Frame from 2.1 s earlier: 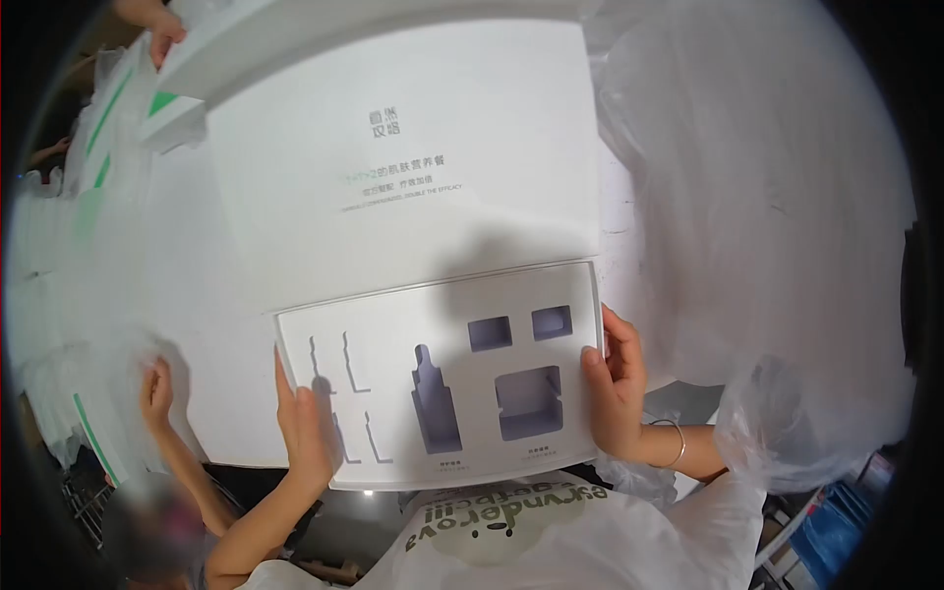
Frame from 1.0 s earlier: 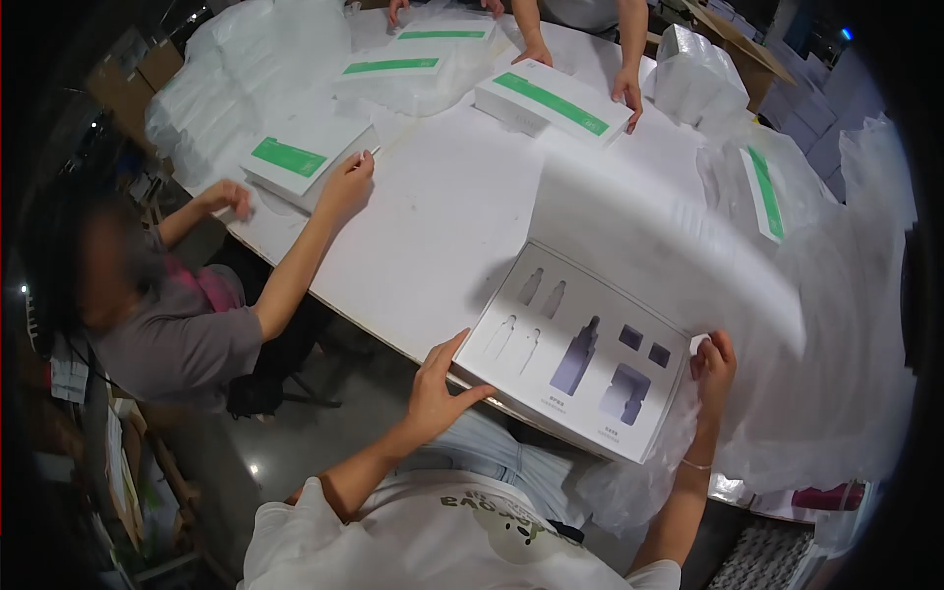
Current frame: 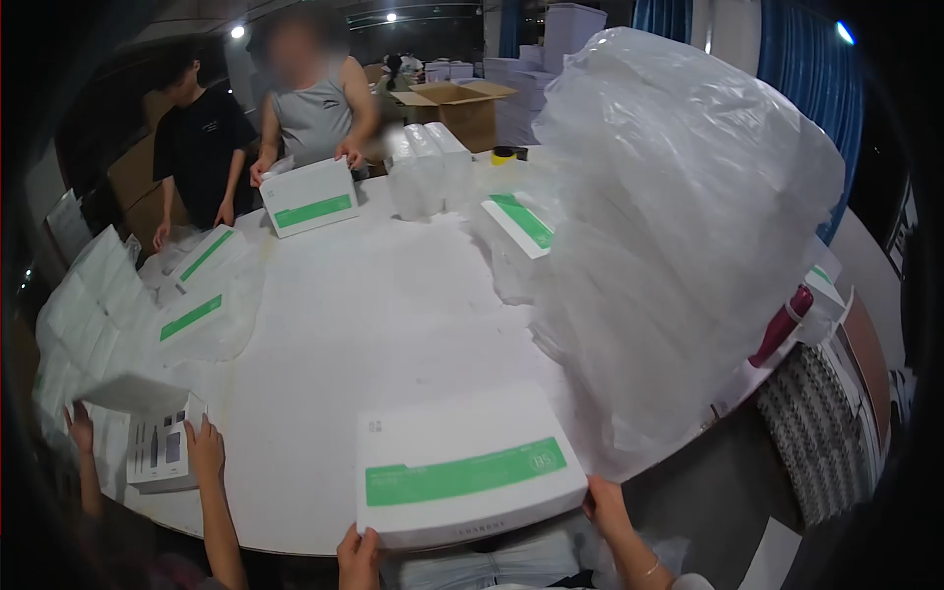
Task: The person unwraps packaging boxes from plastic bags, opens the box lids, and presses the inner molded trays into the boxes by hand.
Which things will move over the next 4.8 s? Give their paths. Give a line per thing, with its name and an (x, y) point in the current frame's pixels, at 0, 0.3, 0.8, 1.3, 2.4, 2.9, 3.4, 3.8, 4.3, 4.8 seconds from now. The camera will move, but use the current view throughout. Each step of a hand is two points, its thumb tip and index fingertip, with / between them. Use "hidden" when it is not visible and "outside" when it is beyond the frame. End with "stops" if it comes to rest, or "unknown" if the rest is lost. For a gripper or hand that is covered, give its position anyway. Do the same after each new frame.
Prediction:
white box with green stripe: (468, 465) (424, 447) (414, 480) (483, 469) (445, 452) (470, 483) (420, 401) (388, 309) (402, 294) (402, 294)
translucent plastic bag: (619, 560) (619, 560) hidden hidden (303, 438) (380, 400) (348, 330) (392, 258) (403, 242) (418, 221)
left hand: (369, 531)/(382, 524) (332, 503)/(356, 497) (315, 563)/(337, 534) (363, 566)/(392, 534) (296, 472)/(346, 471) (341, 419)/(356, 416) (336, 456)/(321, 440) (357, 453)/(330, 433) (358, 455)/(332, 434) (362, 469)/(338, 445)
right hand: (591, 474)/(577, 501) (550, 435)/(527, 452) (511, 368)/(471, 382) (382, 417)/(335, 435) (541, 443)/(533, 404) (551, 449)/(549, 425) (499, 383)/(511, 373) (448, 298)/(469, 297) (421, 404)/(422, 372) (459, 493)/(455, 474)

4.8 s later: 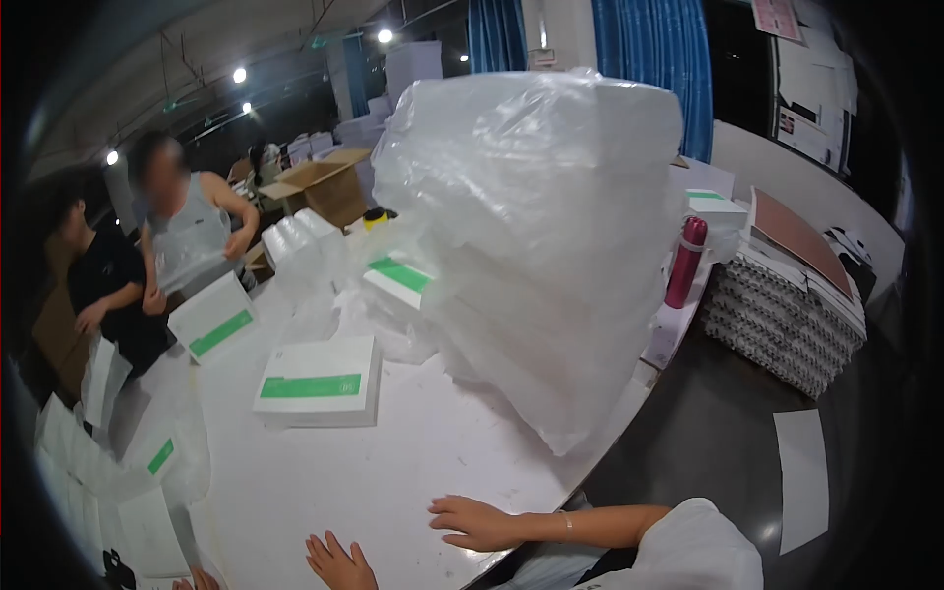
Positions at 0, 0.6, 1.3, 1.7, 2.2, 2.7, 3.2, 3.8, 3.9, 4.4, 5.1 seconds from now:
white box with green stripe: (538, 118) (538, 118) (538, 118) (538, 118) (538, 118) (544, 112) (504, 147) (364, 348) (357, 421) (383, 481) (398, 546)
translucent plastic bag: (531, 170) (531, 170) (531, 170) (531, 170) (531, 170) (546, 170) (520, 210) (343, 401) (351, 452) (381, 489) (360, 552)
left hand: (357, 549)/(326, 536) (372, 506)/(345, 480) (379, 157)/(404, 178) (416, 115)/(416, 128) (457, 180)/(448, 182) (459, 104)/(444, 128) (385, 109)/(427, 121) (421, 535)/(392, 511) (342, 555)/(335, 539) (269, 506)/(260, 483) (136, 540)/(148, 529)
right hand: (447, 536)/(435, 521) (708, 172)/(723, 141) (712, 232)/(721, 207) (563, 425)/(569, 389) (566, 414)/(569, 377) (678, 129)/(678, 116) (651, 107)/(618, 108) (469, 405)/(472, 355) (445, 437)/(446, 394) (492, 424)/(497, 420) (469, 545)/(435, 413)

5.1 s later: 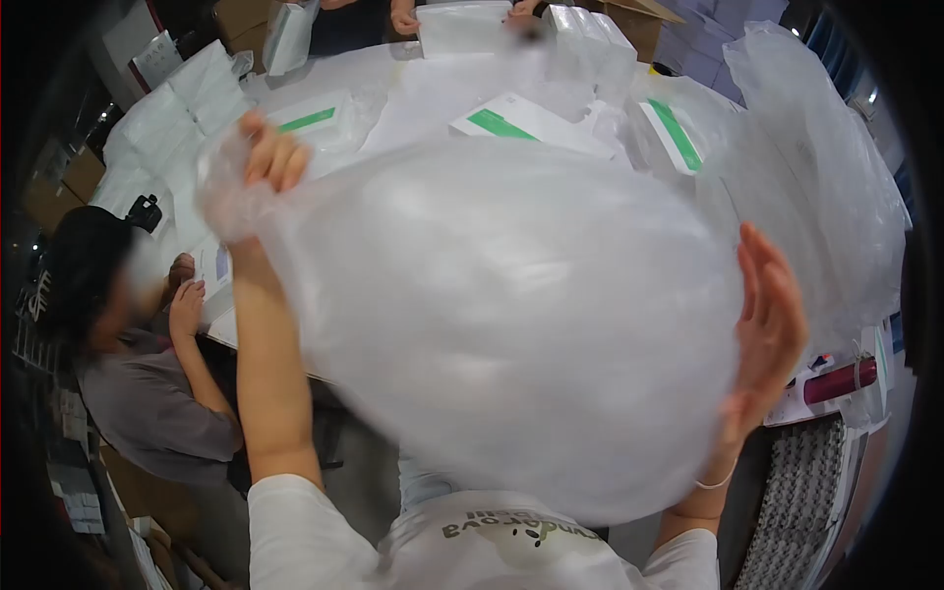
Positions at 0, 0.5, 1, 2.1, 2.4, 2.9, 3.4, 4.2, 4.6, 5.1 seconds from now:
white box with green stripe: (568, 347) (553, 298) (542, 324) (530, 342) (551, 323) (525, 327) (549, 336) (548, 336) (538, 338) (535, 350)
translucent plastic bag: (494, 317) (402, 460) (395, 435) (469, 415) stops
left hand: (223, 145)/(255, 136) (392, 500)/(392, 492) (395, 477)/(402, 447) (470, 421)/(464, 389) (479, 362)/(476, 325) (438, 433)/(433, 384) (445, 387)/(444, 359) (404, 392)/(415, 375) (368, 390)/(366, 392) (438, 272)/(434, 268)
right hand: (693, 416)/(766, 259) (622, 364)/(656, 317) (652, 398)/(650, 368) (659, 323)/(664, 307) (648, 363)/(646, 364) (654, 303)/(658, 289) (639, 409)/(655, 389) (718, 384)/(728, 351) (644, 238)/(671, 203) (628, 281)/(647, 250)

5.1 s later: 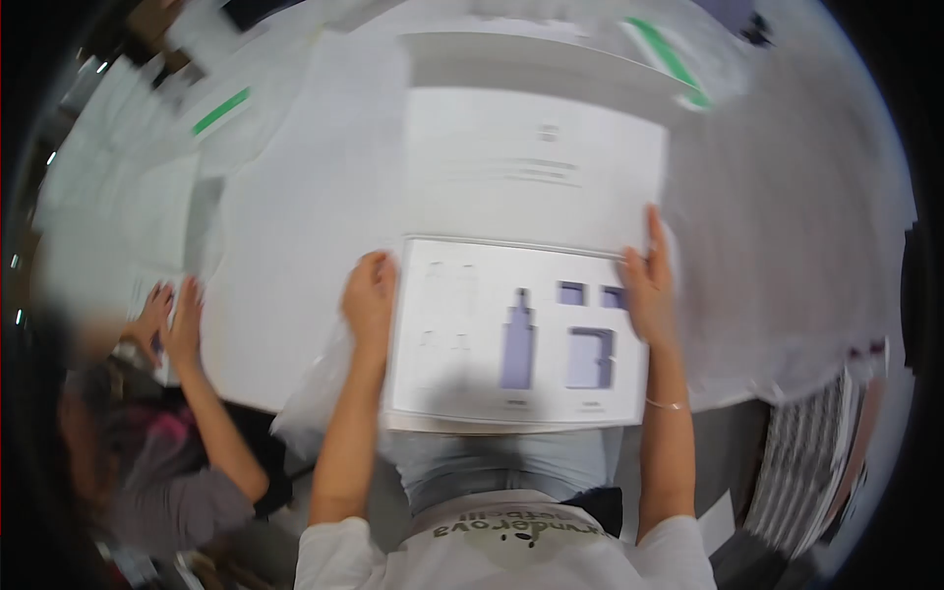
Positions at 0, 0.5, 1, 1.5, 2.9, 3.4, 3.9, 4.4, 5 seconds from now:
white box with green stripe: (519, 332) (512, 334) (504, 333) (520, 380) (515, 363) (525, 368) (523, 401) (532, 439) (526, 400)
left hand: (386, 263)/(382, 258) (373, 224)/(410, 247) (382, 208)/(399, 242) (374, 324)/(383, 287) (418, 356)/(393, 317) (397, 382)/(368, 347) (398, 416)/(368, 375) unknown
right hand: (629, 252)/(650, 209) (655, 257)/(650, 248) (650, 255)/(638, 258) (648, 369)/(654, 333) (632, 394)/(660, 350) (619, 396)/(655, 348) (624, 424)/(669, 382) (636, 432)/(668, 393) (638, 440)/(672, 399)

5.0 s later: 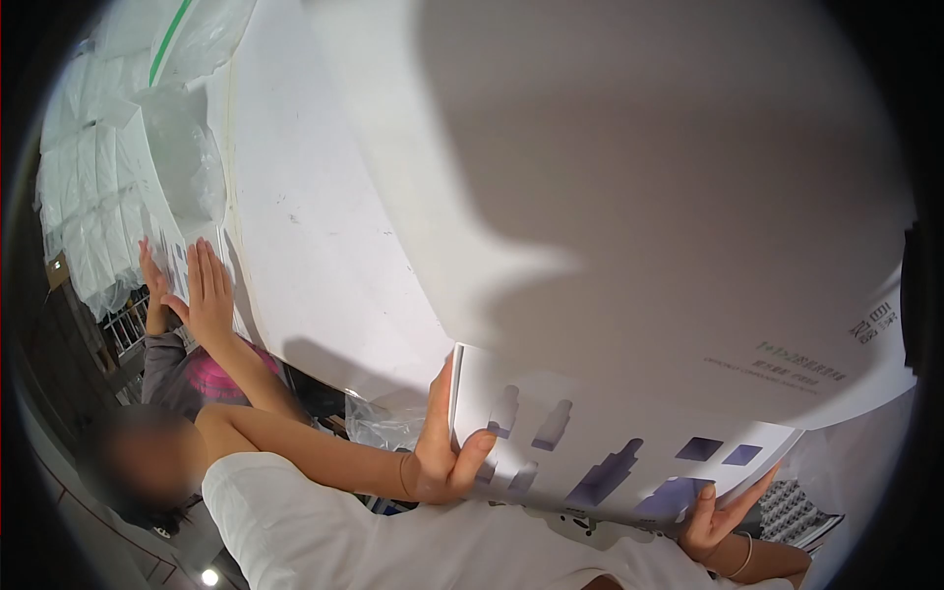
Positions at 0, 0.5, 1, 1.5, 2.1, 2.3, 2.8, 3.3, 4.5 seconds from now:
white box with green stripe: (612, 440) (610, 439) (608, 441) (605, 428) (611, 435) (602, 433) (611, 441) (613, 470) (621, 450)
left hand: (484, 439)/(454, 357) (481, 436)/(452, 354) (375, 389)/(474, 256) (413, 254)/(465, 304) (440, 261)/(458, 314) (424, 251)/(440, 312) (413, 229)/(448, 306) (374, 262)/(507, 245) (409, 323)/(465, 270)
right hand: (710, 495)/(767, 457) (709, 495)/(768, 454) (710, 483)/(768, 454) (710, 482)/(768, 454) (706, 487)/(767, 456) (701, 490)/(763, 454) (702, 489)/(767, 453) (718, 486)/(771, 445) (800, 370)/(771, 347)

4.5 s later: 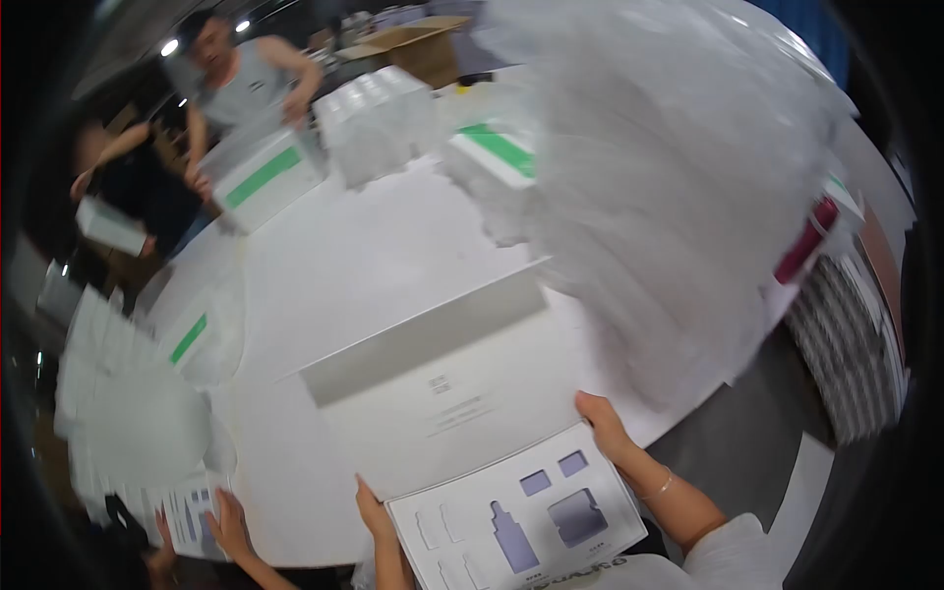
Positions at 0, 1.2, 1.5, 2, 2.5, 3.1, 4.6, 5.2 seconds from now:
white box with green stripe: (513, 516) (520, 527) (520, 526) (517, 522) (517, 527) (464, 454) (482, 426) (487, 415)
left hand: (357, 472)/(378, 456) (362, 474)/(408, 468) (365, 473)/(415, 485) (359, 460)/(418, 469) (360, 457)/(415, 467) (327, 483)/(354, 476) (467, 528)/(467, 448) (469, 514)/(485, 437)
right hand: (577, 396)/(557, 409) (627, 390)/(590, 400) (627, 390)/(596, 394) (626, 388)/(597, 394) (630, 380)/(602, 377) (450, 324)/(453, 303) (514, 520)/(467, 451) (512, 509)/(465, 446)

